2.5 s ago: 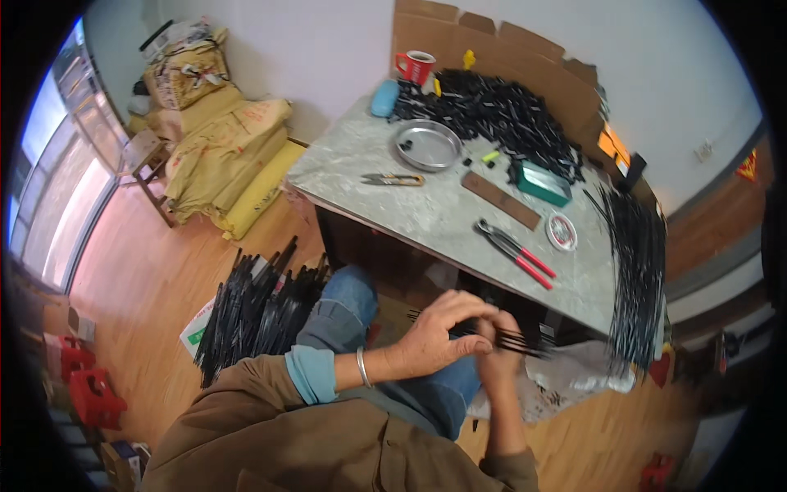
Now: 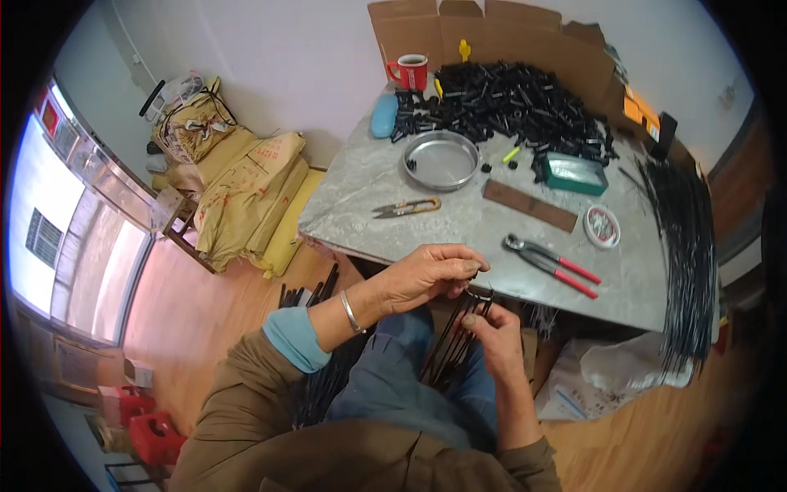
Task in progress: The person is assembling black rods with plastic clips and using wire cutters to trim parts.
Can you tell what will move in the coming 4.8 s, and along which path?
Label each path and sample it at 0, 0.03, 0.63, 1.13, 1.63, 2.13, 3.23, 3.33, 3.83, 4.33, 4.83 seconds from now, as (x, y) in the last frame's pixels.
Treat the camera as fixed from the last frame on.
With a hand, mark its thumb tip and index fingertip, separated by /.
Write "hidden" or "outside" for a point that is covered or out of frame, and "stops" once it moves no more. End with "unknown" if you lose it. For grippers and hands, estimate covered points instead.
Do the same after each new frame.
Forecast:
black rod bundle with plastic hub: (457, 335) (455, 334) (443, 351) (444, 352) (446, 354) (449, 355) (460, 360) (459, 361) (458, 377) (450, 366) (435, 371)
left hand: (474, 267)/(484, 261) (471, 279)/(483, 273) (450, 285)/(459, 289) (456, 285)/(458, 289) (466, 284)/(465, 290) (474, 288)/(468, 291) (472, 322)/(480, 302) (470, 324)/(478, 302) (468, 348)/(488, 335) (468, 311)/(468, 296) (456, 321)/(452, 310)
right hand: (467, 316)/(464, 319) (464, 317)/(463, 319) (448, 329)/(444, 327) (449, 327)/(446, 323) (453, 327)/(451, 329) (457, 327)/(455, 330) (469, 328)/(468, 334) (468, 327)/(468, 334) (456, 354)/(466, 358) (455, 319)/(464, 337) (449, 332)/(454, 345)

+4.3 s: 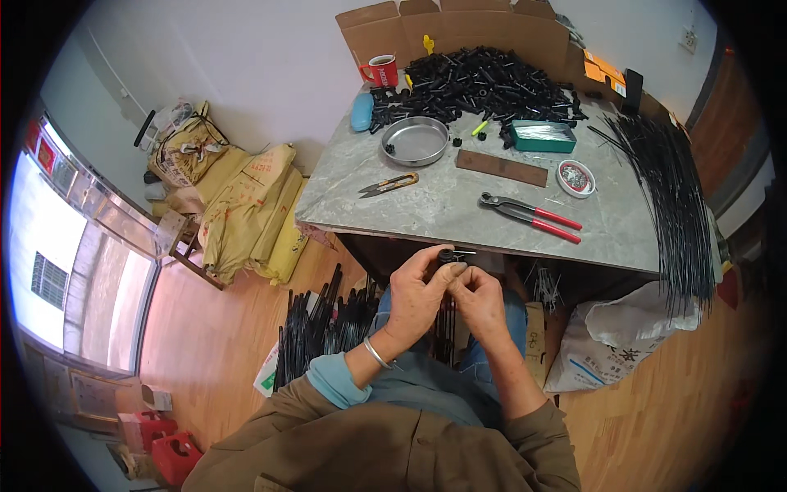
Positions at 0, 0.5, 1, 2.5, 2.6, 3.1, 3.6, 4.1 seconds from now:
black rod bundle with plastic hub: (445, 320) (430, 325) (431, 324) (409, 329) (410, 331) (401, 343) stops
red-handled wire cutters: (529, 215) (529, 215) (529, 215) (529, 215) (522, 214) (537, 225) (494, 270) (474, 301)
left hand: (450, 261)/(450, 250) (440, 270)/(436, 261) (447, 284)/(445, 279) (399, 255)/(425, 272) (395, 253)/(430, 280) (409, 240)/(437, 274) (408, 242)/(439, 269) (415, 246)/(441, 278)
right hand: (444, 275)/(455, 293) (439, 286)/(447, 300) (444, 289)/(442, 301) (509, 229)/(521, 230) (531, 223)/(543, 218) (530, 259)/(542, 254) (523, 277)/(518, 270) (483, 327)/(485, 309)

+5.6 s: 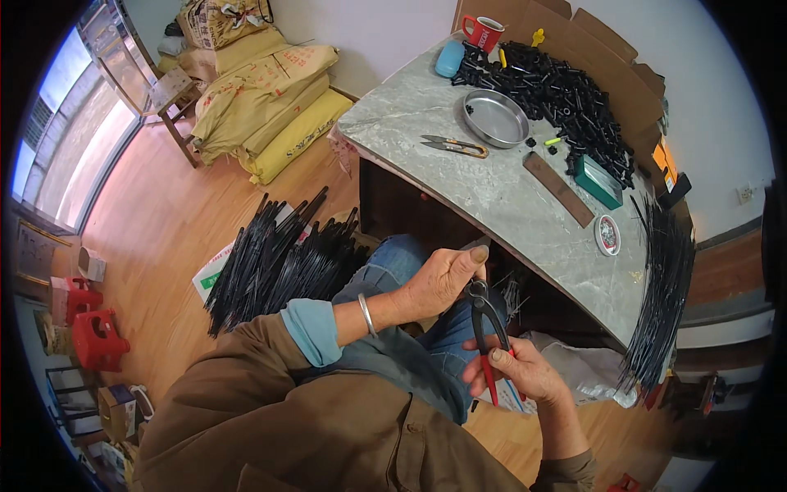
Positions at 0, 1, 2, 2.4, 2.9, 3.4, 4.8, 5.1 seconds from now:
black rod bundle with plastic hub: hidden (460, 262) (466, 263) (470, 270) (482, 262) (469, 268) (431, 258) (430, 261)
red-handled wire cutters: (489, 337) (595, 237) (613, 214) (618, 214) (579, 244) (524, 247) (480, 247) (472, 249)
left hand: (484, 250)/(474, 290) (467, 226)/(473, 270) (475, 228)/(479, 274) (479, 237)/(482, 282) (488, 254)/(507, 258) (471, 270)/(486, 243) (420, 243)/(447, 228) (419, 241)/(446, 229)
right hand: (490, 348)/(471, 351) (598, 250)/(602, 245) (612, 230)/(615, 231) (615, 225)/(621, 232) (569, 236)/(560, 249) (496, 237)/(488, 246) (458, 242)/(448, 255) (446, 248)/(438, 254)

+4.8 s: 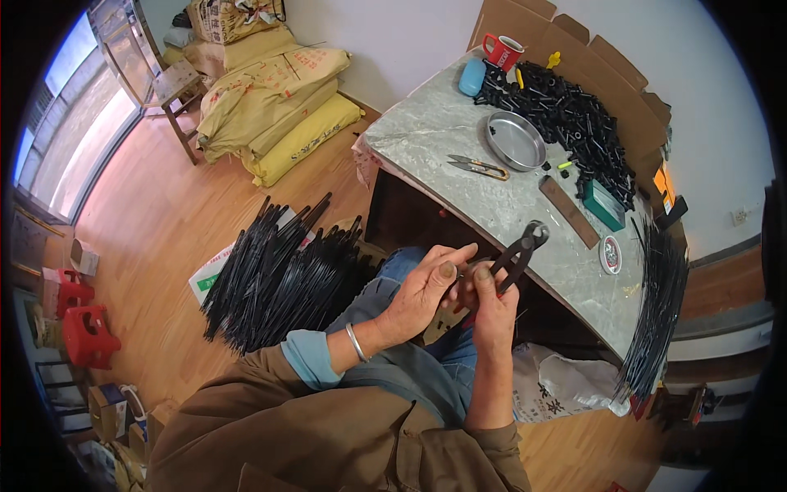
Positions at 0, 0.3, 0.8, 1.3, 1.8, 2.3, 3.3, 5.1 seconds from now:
red-handled wire cutters: (507, 269) (500, 272) (501, 272) (485, 293) (478, 304) (497, 347) (487, 355) (567, 263)
left hand: (455, 265)/(475, 249) (453, 264)/(473, 251) (454, 265)/(473, 251) (453, 260)/(475, 262) (447, 246)/(469, 278) (468, 251)/(478, 294) (475, 259)/(478, 307) (346, 192)/(347, 188)
right hand: (485, 264)/(474, 275) (475, 269)/(464, 274) (473, 269)/(464, 274) (460, 287)/(460, 273) (449, 310)/(449, 284) (487, 365)/(476, 357) (474, 368)/(461, 373) (567, 273)/(579, 263)

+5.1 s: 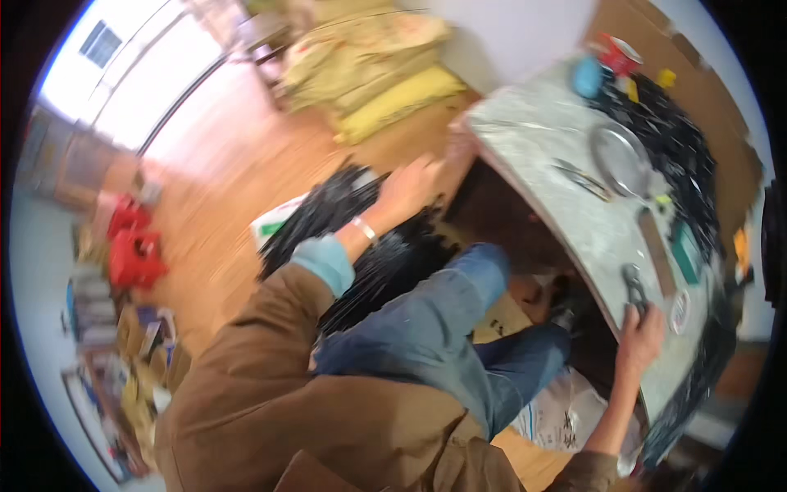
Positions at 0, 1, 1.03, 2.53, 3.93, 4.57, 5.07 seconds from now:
bunch of thin black hinged rods: hidden (697, 351) (697, 353) hidden (697, 165) (681, 124) (720, 261)
left hand: (431, 168)/(432, 164) (458, 237)/(465, 203) (466, 241)/(476, 207) (620, 342)/(629, 334) (723, 218)/(696, 202) (725, 138)/(701, 133) (478, 145)/(491, 147)
right hand: (633, 309)/(647, 303) (683, 362)/(685, 372) (683, 365)/(685, 373) unknown

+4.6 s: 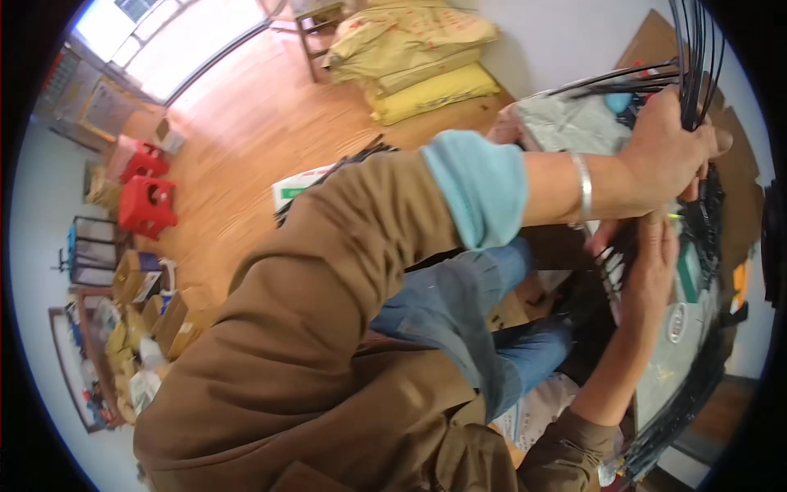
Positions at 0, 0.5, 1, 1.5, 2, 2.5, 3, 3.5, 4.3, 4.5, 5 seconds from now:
bunch of thin black hinged rods: (686, 129) (717, 265) (670, 193) (561, 98) (618, 129) (645, 161) (654, 196) (708, 212) (660, 270) (641, 270) (667, 280)
left hand: (718, 139)/(701, 137) (532, 120)/(538, 128) (350, 113)/(362, 117) (599, 127)/(615, 149) (624, 111)/(627, 128) (658, 146)/(658, 165) (677, 171)/(676, 181) (725, 224)/(721, 220) (649, 298)/(648, 302) (624, 299)/(623, 305) (616, 298)/(660, 249)
right hand: (653, 202)/(638, 197) (748, 236)/(733, 253) unknown

